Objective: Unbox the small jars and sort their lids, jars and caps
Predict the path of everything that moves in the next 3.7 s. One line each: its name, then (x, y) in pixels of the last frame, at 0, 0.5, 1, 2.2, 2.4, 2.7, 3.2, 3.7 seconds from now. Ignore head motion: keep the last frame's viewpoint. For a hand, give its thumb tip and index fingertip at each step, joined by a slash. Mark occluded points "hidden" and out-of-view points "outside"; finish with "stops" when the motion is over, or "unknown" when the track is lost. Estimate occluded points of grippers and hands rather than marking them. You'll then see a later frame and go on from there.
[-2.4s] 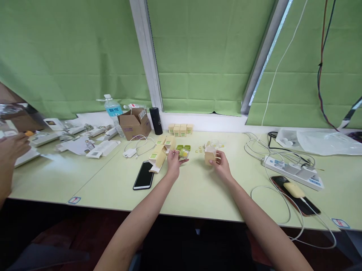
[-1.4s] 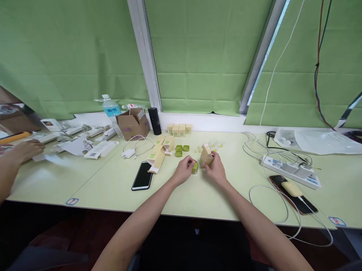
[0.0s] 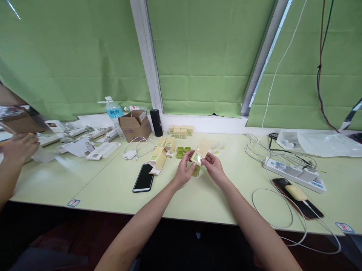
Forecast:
left hand: (197, 163)/(194, 152) (197, 164)/(193, 155) (198, 162)/(194, 154) (191, 161)/(196, 164) (189, 161)/(196, 159) (190, 163)/(195, 167) (195, 161)/(198, 162) (199, 163)/(198, 169)

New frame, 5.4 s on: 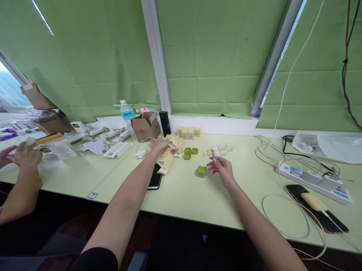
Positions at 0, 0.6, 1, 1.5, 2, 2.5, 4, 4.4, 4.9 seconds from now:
small green jar: (202, 171) (203, 170) (202, 169) (211, 160) (204, 161) (189, 152) (192, 155) (195, 155) (200, 160)
clear plastic lid: (201, 175) (203, 175) (203, 175) (205, 171) (205, 172) (204, 169) (231, 156) (232, 153) (232, 153)
right hand: (212, 157)/(211, 159) (210, 166)/(207, 163) (205, 168)/(202, 168) (214, 156)/(215, 160) (209, 159)/(210, 162) (212, 173)/(207, 174) (235, 159)/(232, 157) (209, 161)/(208, 154) (203, 165)/(203, 158)

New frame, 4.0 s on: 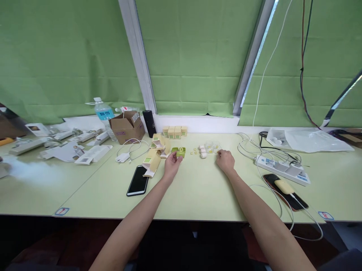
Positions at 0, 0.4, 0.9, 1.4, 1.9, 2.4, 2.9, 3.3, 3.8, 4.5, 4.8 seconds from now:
small green jar: (179, 154) (182, 155) (188, 159) (187, 160) (186, 160) (185, 161) (186, 160) (187, 160) (185, 157) stops
small white cap: hidden hidden (191, 161) (190, 160) (190, 161) (189, 162) (189, 160) (193, 158) (206, 157) stops
left hand: (184, 155)/(179, 152) (185, 156)/(183, 155) (191, 162)/(186, 161) (187, 160)/(188, 155) (189, 162)/(190, 158) (185, 162)/(189, 162) (188, 160)/(189, 157) (189, 164)/(189, 156) (186, 161)/(185, 152) stops
right hand: (221, 156)/(218, 154) (196, 160)/(195, 153) (191, 164)/(191, 157) (192, 164)/(188, 157) (191, 165)/(187, 157) (190, 164)/(186, 159) (191, 164)/(188, 157) (194, 161)/(192, 154) (208, 160)/(206, 155) stops

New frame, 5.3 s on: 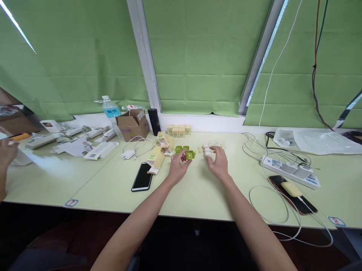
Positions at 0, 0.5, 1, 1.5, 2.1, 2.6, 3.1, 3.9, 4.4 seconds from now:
left hand: (190, 160)/(188, 151) (193, 163)/(190, 152) (190, 159)/(190, 158) stops
right hand: (206, 157)/(208, 150) (194, 161)/(196, 153) (193, 165)/(196, 156) (193, 165)/(196, 155) (193, 165)/(196, 155) (193, 165)/(196, 155) (193, 166)/(194, 156) (194, 163)/(194, 154) (193, 163)/(194, 154)

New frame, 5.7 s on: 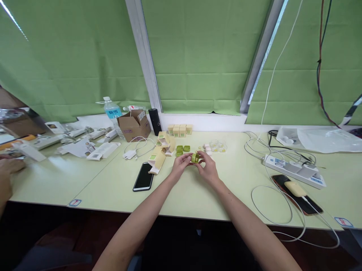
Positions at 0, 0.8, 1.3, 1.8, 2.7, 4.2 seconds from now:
small green jar: (195, 158) (193, 159) (183, 152) (182, 153) (185, 153) (179, 155)
tiny yellowish clip: hidden (196, 161) (202, 151) stops
left hand: (192, 157)/(194, 155) (196, 164)/(196, 155) (184, 155)/(180, 148) (184, 156)/(178, 149) (187, 157)/(186, 155) (182, 155)/(184, 154)
right hand: (195, 163)/(195, 153) (197, 161)/(196, 162) (204, 150)/(202, 153) (200, 148)/(197, 149) (193, 174)/(193, 177) (197, 148)/(196, 146)

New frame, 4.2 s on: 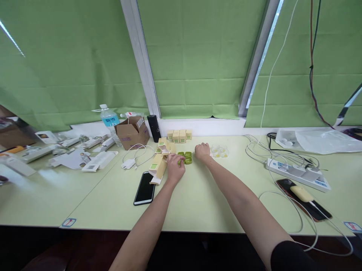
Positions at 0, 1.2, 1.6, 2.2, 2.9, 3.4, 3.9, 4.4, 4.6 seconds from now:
yellow cardboard jar box: hidden (178, 136) (178, 136) (183, 137) (203, 163) (206, 170) (207, 171) (205, 173) (208, 168)
left hand: (184, 162)/(186, 161) (179, 146)/(181, 141) (181, 142)/(182, 135) (186, 142)/(187, 133) (204, 172)/(201, 156) (204, 173)/(204, 163) (201, 171)/(202, 161) (199, 176)/(202, 163) (192, 171)/(196, 161)
right hand: (199, 153)/(197, 152) (197, 187)/(196, 187) (196, 188)/(195, 187) (196, 188)/(195, 186) (204, 169)/(206, 159) (212, 174)/(207, 165) (204, 177)/(201, 165) (208, 174)/(200, 168) (207, 173)/(205, 163)

